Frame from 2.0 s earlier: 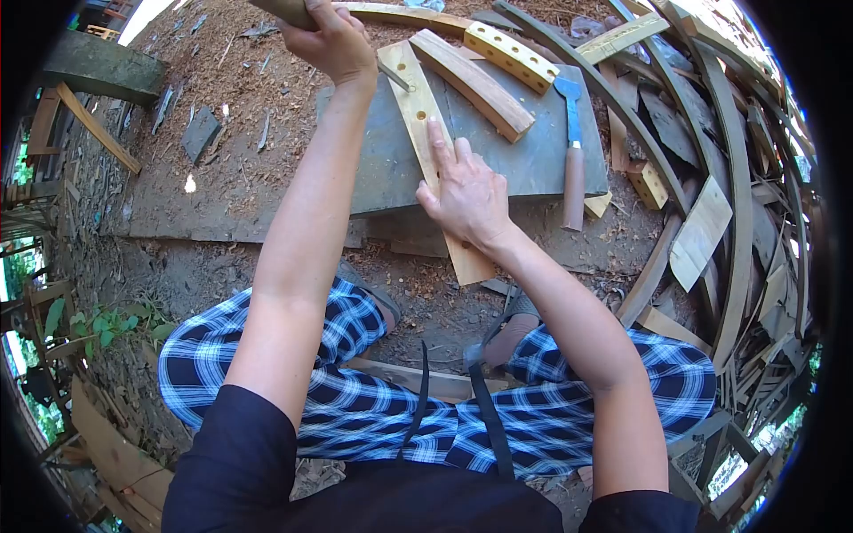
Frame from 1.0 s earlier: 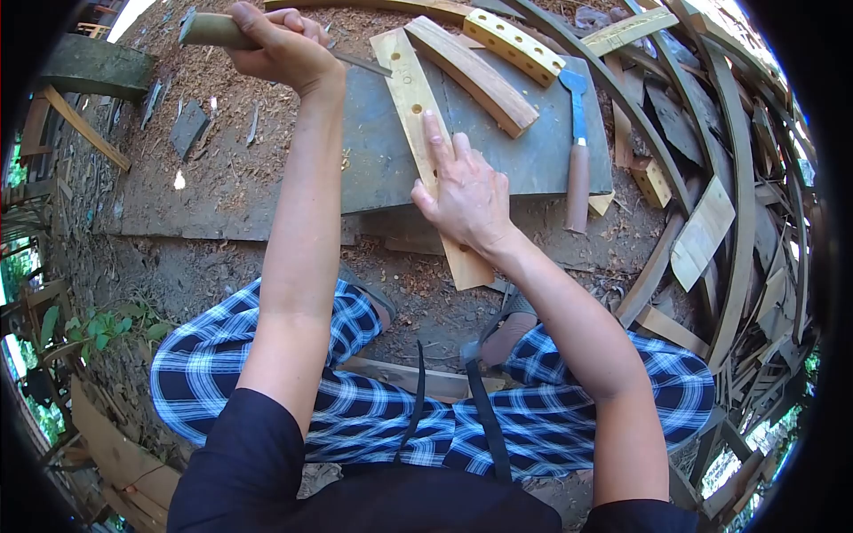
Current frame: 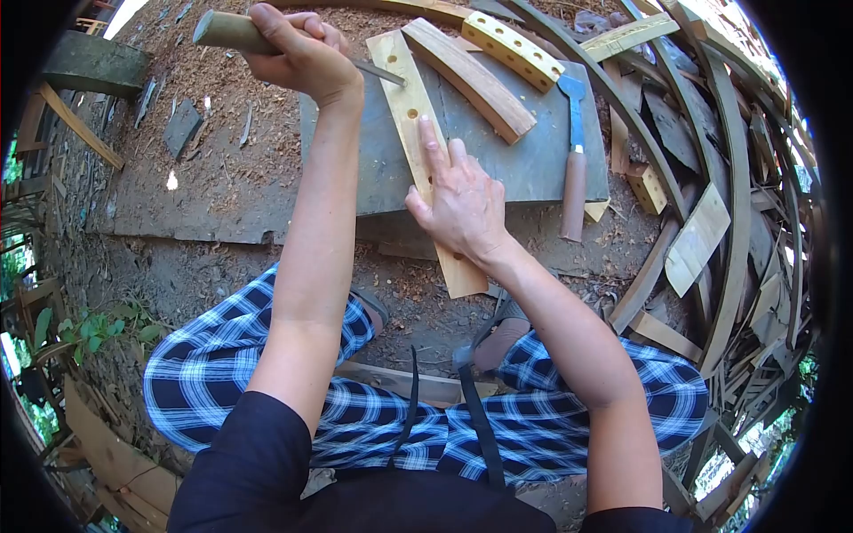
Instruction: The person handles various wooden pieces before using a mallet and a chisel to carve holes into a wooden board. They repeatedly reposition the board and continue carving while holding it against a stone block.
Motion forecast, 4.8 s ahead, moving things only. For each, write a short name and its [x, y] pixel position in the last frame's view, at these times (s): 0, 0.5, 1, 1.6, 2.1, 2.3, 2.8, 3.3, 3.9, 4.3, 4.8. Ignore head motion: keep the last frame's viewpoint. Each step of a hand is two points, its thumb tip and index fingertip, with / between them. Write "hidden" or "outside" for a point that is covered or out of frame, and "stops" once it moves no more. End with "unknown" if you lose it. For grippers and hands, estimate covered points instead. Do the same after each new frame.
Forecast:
long chisel with round wooden handle: [296, 47] [291, 52] [307, 27] [323, 5] outside outside outside outside [294, 31] [290, 49] [332, 26]
left hand: [250, 11]/[298, 27] [241, 17]/[283, 30] outside/[310, 5] outside outside outside outside outside outside/[284, 7] [240, 7]/[261, 22] outside
right hand: [419, 195]/[429, 118] [419, 196]/[430, 118] [415, 194]/[427, 118] [479, 116]/[508, 99] unknown

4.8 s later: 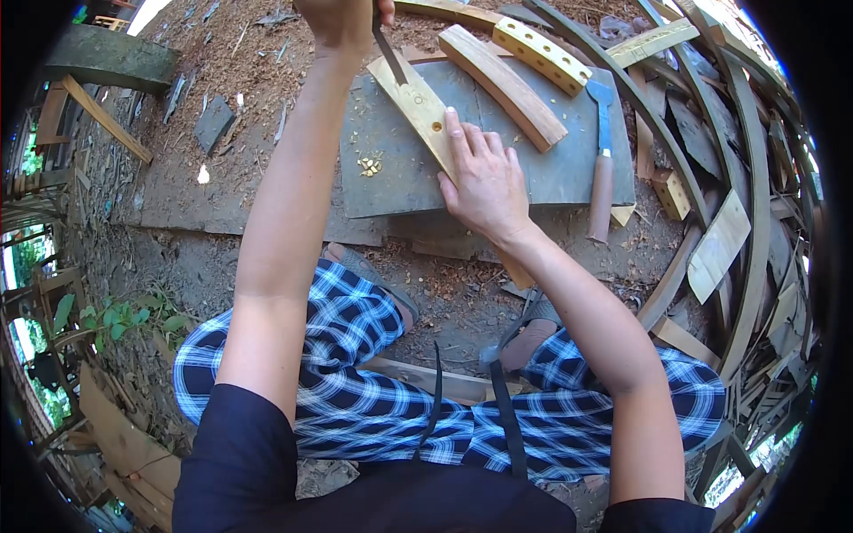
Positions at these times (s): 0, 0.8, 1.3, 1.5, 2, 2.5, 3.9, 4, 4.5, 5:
long chisel with round wooden handle: [378, 29] [386, 43] [395, 52] [399, 54] [394, 51] [405, 66] [397, 66] [401, 63] [389, 15] outside
curved reddish wooden block (mallet): [505, 85] [505, 85] [505, 85] [505, 85] [505, 85] [505, 85] [505, 85] [505, 85] [505, 85] outside
left hand: outside outside outside outside outside outside/[412, 0] outside outside stops

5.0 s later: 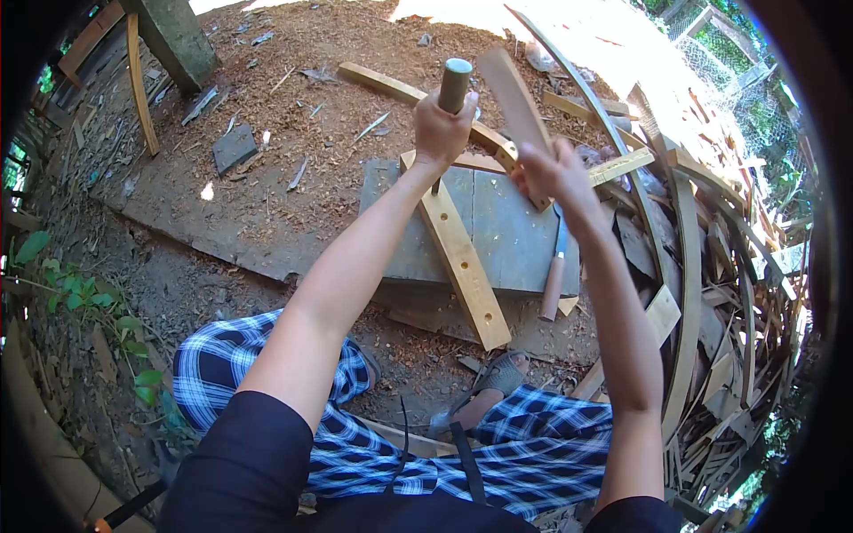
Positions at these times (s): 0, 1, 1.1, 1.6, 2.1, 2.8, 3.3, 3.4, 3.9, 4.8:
long chisel with round wooden handle: [450, 107] [455, 110] [465, 109] [461, 106] [427, 136] [341, 152] [448, 193] [441, 210] [482, 218] [471, 168]
pale wooden board with holes: [457, 245] [457, 245] [457, 245] [457, 245] [454, 239] [455, 245] [461, 250] [461, 250] [475, 230] [473, 203]
curved reddish wooden block (mallet): [518, 117] [583, 85] [507, 79] [501, 200] [503, 207] [503, 207] [531, 218] [556, 225] [557, 214] [568, 231]
left hand: [476, 96]/[466, 111] [480, 105]/[469, 119] [484, 105]/[472, 118] [485, 105]/[473, 116] [438, 77]/[434, 90] [322, 112]/[324, 132] [475, 206]/[445, 184] [477, 224]/[445, 194] [478, 240]/[498, 206] [475, 87]/[467, 108]
right hand: [525, 144]/[529, 150] [544, 94]/[557, 19] [531, 116]/[543, 47] [507, 231]/[523, 197] [441, 260]/[467, 216] [450, 238]/[492, 214] [524, 250]/[549, 227] [549, 260]/[572, 241] [550, 245]/[572, 232] [483, 262]/[504, 227]

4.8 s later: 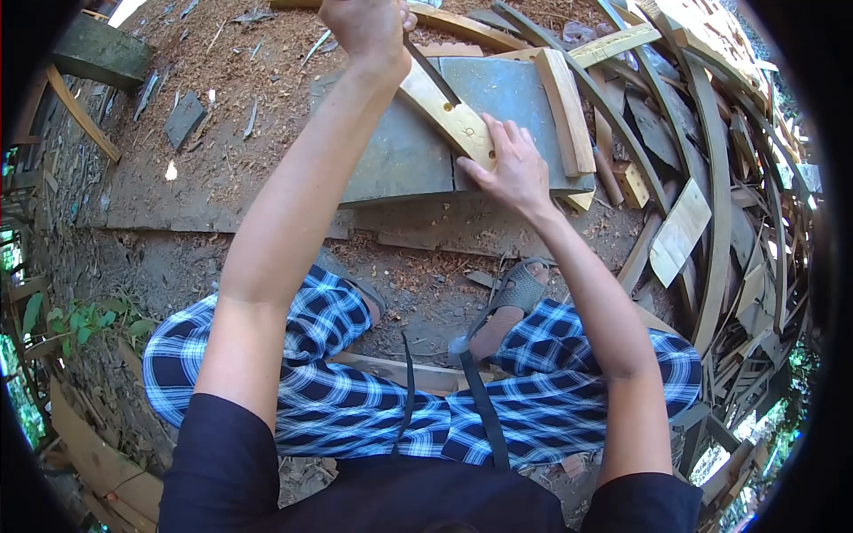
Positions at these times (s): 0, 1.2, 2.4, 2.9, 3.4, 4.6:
long chisel with round wooden handle: [411, 48] [469, 30] [487, 32] [501, 36] [497, 33] [400, 38]
curved reddish wooden block (mallet): [566, 111] [566, 111] hidden outside [533, 105] [531, 100]
left hand: outside [503, 4]/[483, 8] [519, 20]/[496, 21] [530, 25]/[508, 21] [531, 28]/[507, 24] outside/[405, 11]

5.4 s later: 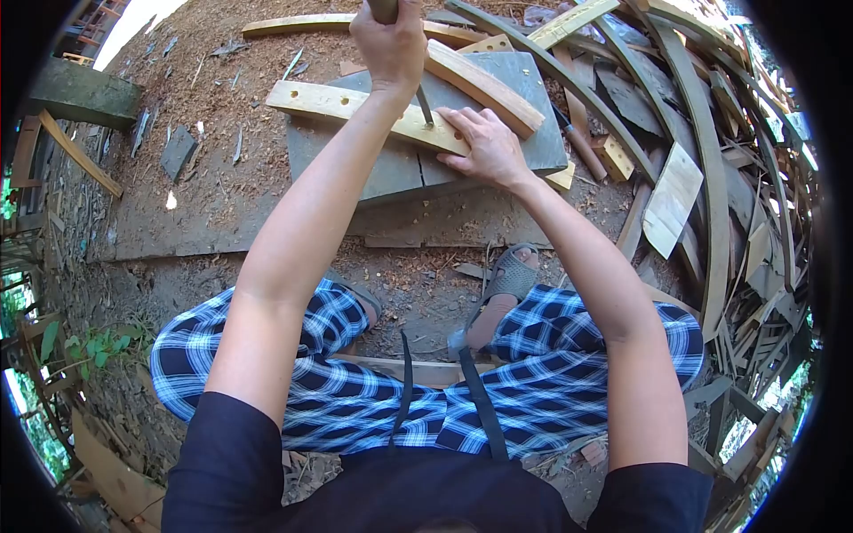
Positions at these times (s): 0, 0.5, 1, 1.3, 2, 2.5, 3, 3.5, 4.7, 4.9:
long chisel with round wooden handle: [400, 43] [403, 46] [419, 40] [393, 53] [388, 61] [356, 65] [344, 77] [385, 45] [413, 31] [416, 34]
curved reddish wooden block (mallet): [485, 87] [485, 87] [485, 87] [485, 87] [485, 87] [485, 87] [485, 87] [485, 87] outside outside
left hand: outside/[411, 16] outside/[414, 13] outside/[430, 5] outside/[402, 16] [397, 15]/[394, 33] [349, 17]/[345, 37] [325, 33]/[322, 51] [395, 1]/[381, 17] [440, 15]/[425, 13] [443, 17]/[427, 15]

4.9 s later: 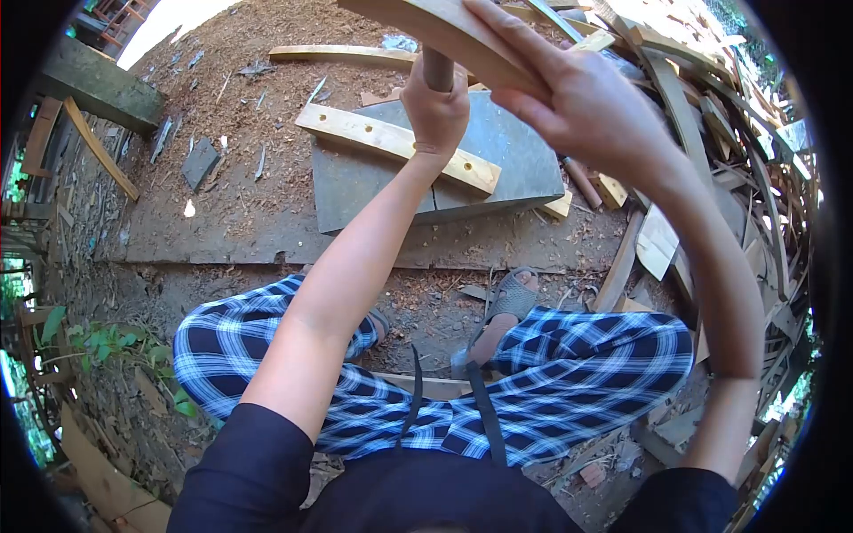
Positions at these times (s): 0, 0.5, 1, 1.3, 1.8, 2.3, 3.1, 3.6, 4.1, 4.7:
long chisel with round wooden handle: [439, 75] [437, 67] [437, 61] [434, 70] [373, 120] [363, 102] [378, 98] [419, 88] [403, 70] [427, 81]
pale wooden board with holes: [397, 141] [397, 141] [397, 141] [390, 138] [400, 142] [416, 127] [420, 129] [435, 168] [429, 160] [429, 160]
curved reddish wooden block (mallet): [460, 37] [542, 40] [496, 131] [496, 131] [496, 131] [496, 131] [496, 131] [496, 131] [487, 121] [411, 27]
left hand: [462, 61]/[448, 59] [463, 55]/[450, 61] [463, 52]/[452, 63] [457, 46]/[447, 56] [350, 80]/[350, 92] [339, 54]/[337, 63] [376, 49]/[361, 61] [454, 77]/[419, 72] [437, 60]/[406, 59] [452, 68]/[422, 61]
right hand: [532, 52]/outside [530, 50]/outside [476, 154]/[486, 115] [452, 187]/[462, 144] [451, 187]/[462, 145] [436, 201]/[460, 158] [428, 210]/[454, 164] [425, 208]/[454, 164] [491, 151]/[512, 126] [480, 32]/outside

